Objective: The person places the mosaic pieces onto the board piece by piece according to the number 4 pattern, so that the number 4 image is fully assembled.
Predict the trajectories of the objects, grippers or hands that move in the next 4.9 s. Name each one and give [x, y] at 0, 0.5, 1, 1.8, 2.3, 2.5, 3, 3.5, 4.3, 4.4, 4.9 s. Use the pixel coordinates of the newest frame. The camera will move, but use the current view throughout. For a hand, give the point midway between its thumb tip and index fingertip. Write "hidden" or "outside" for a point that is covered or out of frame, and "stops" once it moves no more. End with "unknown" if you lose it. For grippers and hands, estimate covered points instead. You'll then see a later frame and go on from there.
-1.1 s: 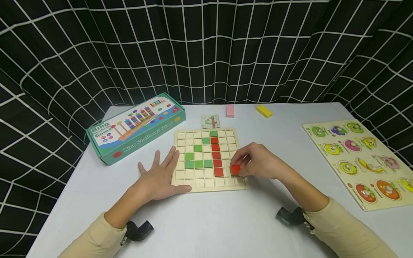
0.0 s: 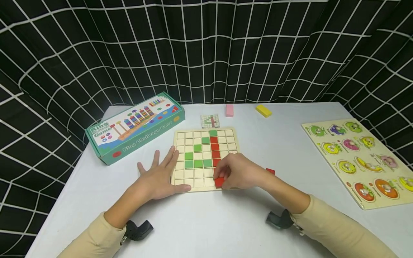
red square mosaic tile: [270, 173] [270, 173] [270, 173] [270, 173] [270, 173] [270, 173] [270, 173] [270, 173] [270, 174] [270, 174] [261, 171]
right hand: [226, 184] [225, 184] [228, 182] [229, 182] [229, 181] [232, 177] [258, 175] [280, 177] [273, 176] [273, 176] [266, 173]

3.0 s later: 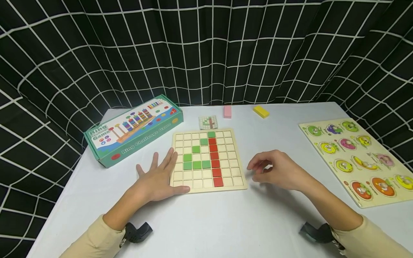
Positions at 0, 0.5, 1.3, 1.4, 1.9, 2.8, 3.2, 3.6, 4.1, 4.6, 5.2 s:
red square mosaic tile: [268, 173] [268, 173] [268, 174] [268, 173] [259, 171] [237, 163] [231, 163] [227, 163] stops
right hand: [256, 175] [278, 176] [271, 176] [271, 176] [264, 173] [241, 164] [236, 164] [232, 165] [229, 165] [229, 165] [230, 169]

